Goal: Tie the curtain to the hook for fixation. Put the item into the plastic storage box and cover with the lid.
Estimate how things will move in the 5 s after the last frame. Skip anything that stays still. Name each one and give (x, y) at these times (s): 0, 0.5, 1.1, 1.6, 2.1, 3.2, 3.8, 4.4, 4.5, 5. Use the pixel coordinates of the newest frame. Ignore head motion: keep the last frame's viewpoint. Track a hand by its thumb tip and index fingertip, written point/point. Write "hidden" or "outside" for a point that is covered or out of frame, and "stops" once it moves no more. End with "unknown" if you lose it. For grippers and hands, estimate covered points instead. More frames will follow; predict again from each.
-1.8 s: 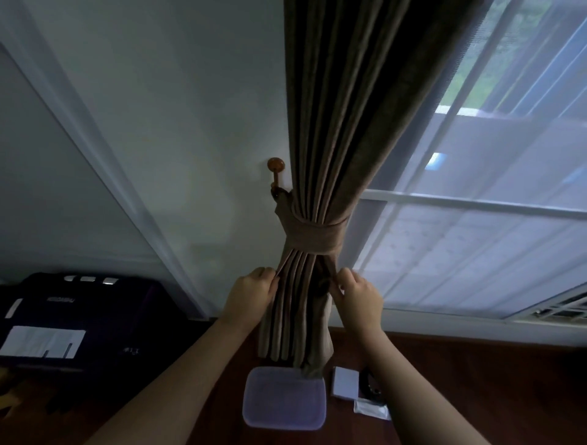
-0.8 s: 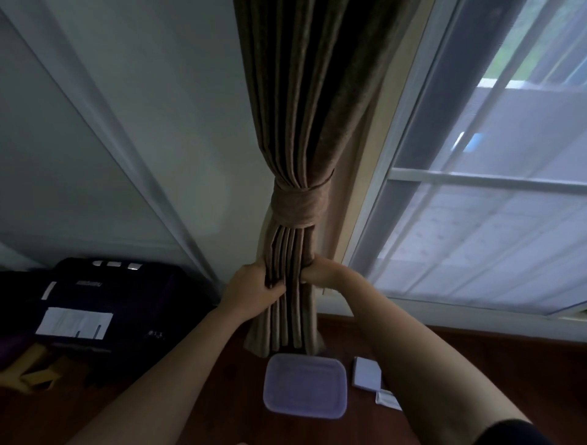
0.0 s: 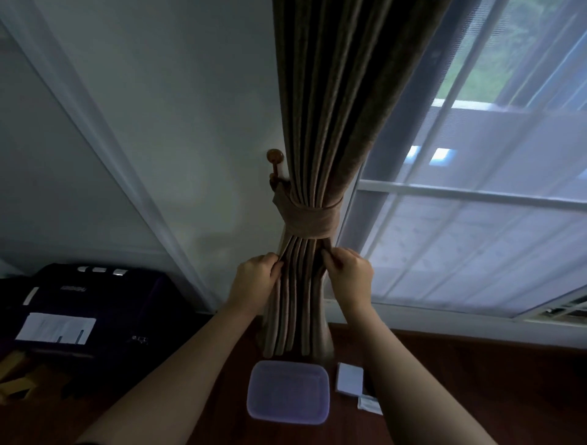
brown pleated curtain: (321, 162) (321, 155) (296, 341) stops
purple plastic storage box: (288, 394) (288, 394) (288, 394) (288, 394) (288, 394) outside outside stops
purple plastic lid: (288, 392) (288, 392) (288, 392) (288, 392) (288, 392) outside outside stops
left hand: (280, 267)/(273, 274) (286, 253)/(281, 253) (280, 350)/(272, 341) (278, 438)/(264, 418) (266, 414)/(252, 405) outside/(307, 443) outside/(322, 439) (346, 423)/(333, 405) (347, 424)/(334, 406) (346, 424)/(335, 415)
right hand: (327, 254)/(329, 266) (325, 253)/(328, 264) (352, 331)/(346, 325) (334, 435)/(347, 409) (319, 411)/(331, 392) outside/(396, 443) outside outside outside outside

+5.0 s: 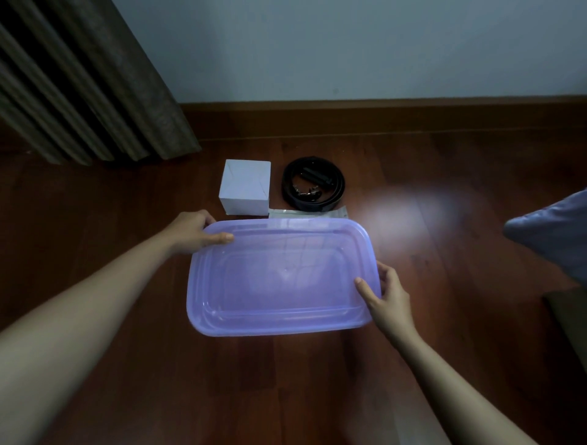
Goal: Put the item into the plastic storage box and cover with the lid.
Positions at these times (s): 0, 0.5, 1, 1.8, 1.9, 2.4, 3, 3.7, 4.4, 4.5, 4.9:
purple plastic lid: (284, 275) (284, 272) (287, 266) (417, 231) stops
small white cardboard box: (245, 186) (245, 186) (245, 186) (245, 186) (245, 186) (245, 186) (242, 172) (299, 252) (276, 273) (267, 270) (248, 264)
left hand: (234, 236)/(216, 231) (231, 229)/(214, 225) (191, 190)/(207, 203) (230, 246)/(227, 212) (230, 246)/(227, 212) (253, 178)/(229, 149) (261, 177)/(230, 149) (253, 209)/(294, 240) (282, 320)/(288, 261) (267, 320)/(281, 262) (274, 297)/(272, 247)
right hand: (356, 280)/(372, 264) (360, 277)/(376, 264) (387, 272)/(376, 258) (413, 272)/(422, 267) (416, 274)/(420, 276) (374, 249)/(396, 236) (361, 273)/(368, 231) (316, 250)/(327, 228) (360, 275)/(372, 238) (365, 288)/(370, 243) (365, 291)/(371, 244)

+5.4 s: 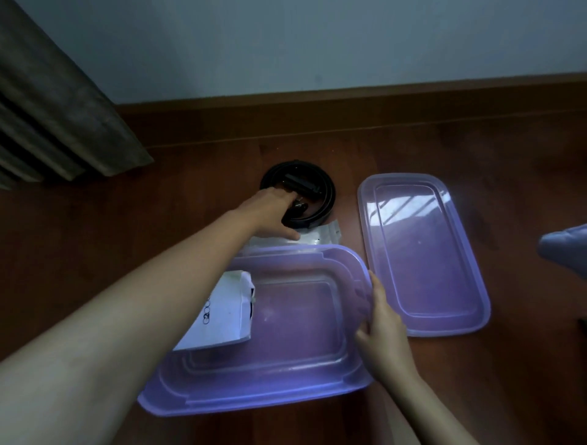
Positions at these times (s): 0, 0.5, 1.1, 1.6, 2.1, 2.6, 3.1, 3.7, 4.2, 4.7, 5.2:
coiled black belt: (298, 194) (292, 189) (330, 300) (304, 307) (308, 315) stops
small black cylindrical object: (302, 184) (302, 184) (302, 184) (302, 184) (302, 184) (302, 184) (302, 184) (297, 198) (324, 297) (311, 318) (311, 318)
flat silvery sealed packet: (298, 238) (298, 238) (298, 238) (298, 238) (298, 238) (298, 238) (298, 238) (298, 238) (298, 238) (298, 238) (315, 223)
left hand: (301, 235)/(296, 193) (309, 214)/(298, 198) (320, 365)/(320, 330) (298, 356)/(298, 323) (268, 314)/(235, 267) (286, 304)/(277, 252) (325, 356)/(312, 336) (288, 197)/(295, 184) (334, 296)/(324, 288) (338, 238)/(324, 243) (281, 221)/(294, 210)
right hand: (368, 328)/(371, 267) (365, 328)/(370, 266) (368, 294)/(363, 273) (370, 300)/(360, 272) (348, 318)/(352, 278) (352, 319)/(353, 276) (351, 319)/(349, 283) (350, 318)/(356, 268) (352, 318)/(371, 261) stops

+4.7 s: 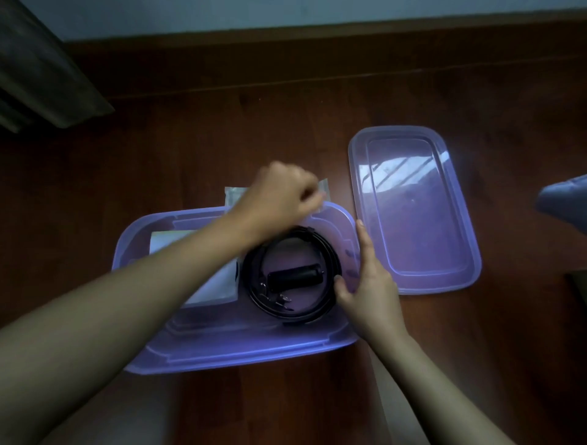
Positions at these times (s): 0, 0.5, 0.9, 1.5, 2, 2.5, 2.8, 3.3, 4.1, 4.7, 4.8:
purple plastic lid: (413, 206) (413, 206) (413, 206) (413, 206) (413, 206) (413, 206) (414, 208) (423, 207) (253, 256) (245, 271) (244, 272)
flat silvery sealed packet: (276, 195) (299, 180) (303, 242) (315, 222) (296, 250) (299, 251) (294, 252) stops
left hand: (324, 195)/(309, 201) (262, 178)/(276, 166) (295, 243)/(302, 243) (287, 227)/(302, 220) (291, 261)/(299, 257) (267, 265)/(276, 243) (230, 302)/(216, 259) (233, 299)/(222, 246) (128, 248)/(105, 218) (128, 261)/(108, 233) (124, 251)/(111, 230)
right hand: (340, 279)/(360, 219) (339, 279)/(359, 220) (341, 279)/(360, 220) (341, 281)/(377, 218) (339, 278)/(333, 246) (330, 273)/(343, 228) (407, 270)/(436, 290) (422, 261)/(451, 283) (363, 286)/(371, 244) (345, 289)/(357, 255) (347, 264)/(366, 241)

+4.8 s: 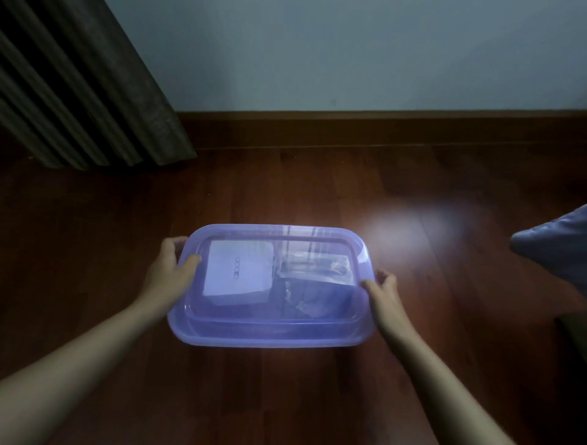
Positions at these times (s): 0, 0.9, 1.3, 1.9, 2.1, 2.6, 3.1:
purple plastic storage box: (271, 288) (276, 288) (276, 290) (158, 233) (62, 196) outside outside
purple plastic lid: (272, 282) (278, 282) (276, 285) (160, 227) (77, 194) outside outside
small white cardboard box: (238, 270) (238, 270) (238, 270) (113, 222) (15, 187) outside outside
coiled black belt: (314, 286) (314, 286) (314, 286) (201, 226) (122, 191) outside (1, 178)
flat silvery sealed packet: (316, 266) (316, 266) (316, 266) (207, 203) (136, 173) outside (13, 165)
left hand: (195, 248)/(186, 234) (192, 220)/(219, 253) (186, 256)/(195, 295) (21, 214)/(70, 238) outside outside outside
right hand: (356, 275)/(372, 263) (367, 240)/(369, 252) (367, 272)/(359, 291) (235, 209)/(251, 215) (149, 172)/(169, 183) outside/(19, 177) (11, 194)/(61, 193)

